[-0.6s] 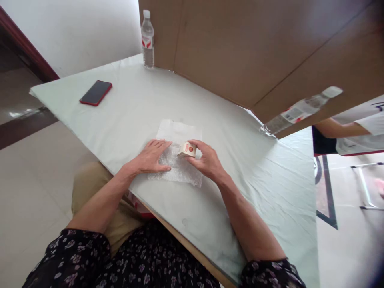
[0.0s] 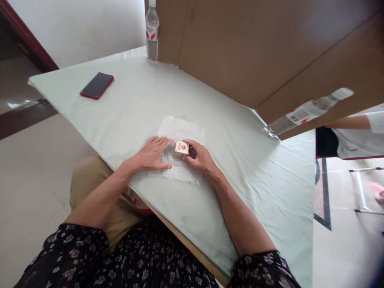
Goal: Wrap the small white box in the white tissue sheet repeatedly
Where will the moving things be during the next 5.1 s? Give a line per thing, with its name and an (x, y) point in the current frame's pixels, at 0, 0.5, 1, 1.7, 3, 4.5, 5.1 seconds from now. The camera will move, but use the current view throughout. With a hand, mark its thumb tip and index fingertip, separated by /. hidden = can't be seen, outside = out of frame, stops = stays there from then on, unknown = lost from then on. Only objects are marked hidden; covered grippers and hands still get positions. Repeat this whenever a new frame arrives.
white tissue sheet: (179, 150) (179, 150) (179, 150) (182, 141) (182, 141) (179, 140) (179, 140)
left hand: (170, 166)/(174, 141) (170, 165)/(175, 142) (165, 175)/(168, 166) (173, 148)/(172, 151) (180, 146)/(174, 150) (161, 148)/(155, 146) (167, 149)/(160, 148)
right hand: (182, 157)/(180, 141) (181, 157)/(179, 142) (181, 157)/(179, 142) (193, 151)/(188, 141) (188, 149)/(192, 153) (179, 153)/(174, 153) (179, 153)/(172, 153)

